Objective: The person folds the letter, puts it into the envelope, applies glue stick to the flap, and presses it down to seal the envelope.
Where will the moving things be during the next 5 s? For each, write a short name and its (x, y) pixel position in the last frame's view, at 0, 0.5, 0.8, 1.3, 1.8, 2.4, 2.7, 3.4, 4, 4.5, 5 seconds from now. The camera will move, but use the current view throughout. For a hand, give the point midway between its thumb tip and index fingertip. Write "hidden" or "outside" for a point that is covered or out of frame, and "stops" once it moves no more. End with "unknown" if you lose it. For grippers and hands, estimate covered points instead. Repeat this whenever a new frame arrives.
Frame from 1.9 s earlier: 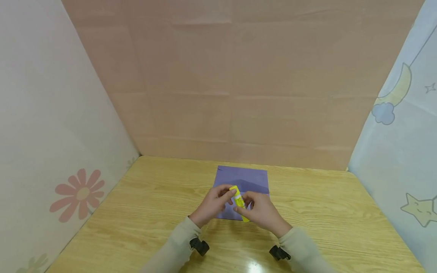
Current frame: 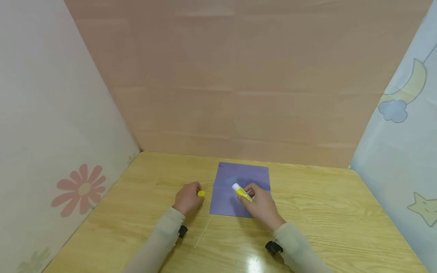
yellow glue stick: (243, 193) (239, 187) (228, 182) (216, 182) (221, 185) (237, 188) (244, 189) (258, 189) (268, 188) (280, 179) (275, 186)
left hand: (204, 198) (207, 196) (223, 215) (227, 219) (227, 218) (226, 217) (226, 217) (226, 217) (226, 217) (227, 214) (216, 199)
right hand: (244, 197) (240, 191) (229, 185) (216, 185) (221, 187) (237, 192) (244, 192) (260, 191) (269, 189) (282, 179) (282, 186)

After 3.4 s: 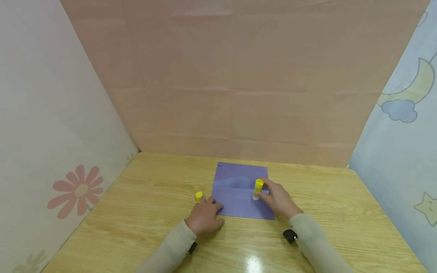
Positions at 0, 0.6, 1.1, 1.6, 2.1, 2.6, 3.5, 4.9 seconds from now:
yellow glue stick: (257, 189) (267, 188) (279, 179) (275, 186) (263, 187) (257, 190) (241, 204) (241, 207)
yellow glue stick cap: (199, 196) (199, 196) (199, 196) (199, 196) (199, 195) (213, 189) (231, 187) (233, 191)
left hand: (225, 218) (226, 217) (226, 215) (215, 199) (201, 198) (215, 191) (235, 189) (239, 194)
right hand: (259, 191) (269, 189) (281, 179) (282, 186) (266, 188) (258, 192) (242, 207) (240, 207)

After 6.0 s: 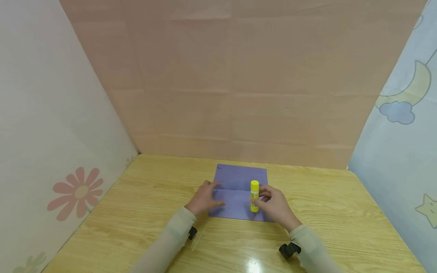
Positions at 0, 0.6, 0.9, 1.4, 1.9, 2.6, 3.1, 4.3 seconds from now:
yellow glue stick: (255, 199) (278, 191) (282, 191) stops
yellow glue stick cap: (255, 185) (280, 182) (285, 182) stops
left hand: (227, 196) (223, 197) (223, 198) (223, 198) (223, 199) (224, 202) (226, 207) (225, 207)
right hand: (257, 199) (282, 192) (287, 193) (291, 194) (283, 220) (258, 199) (248, 208) (262, 210)

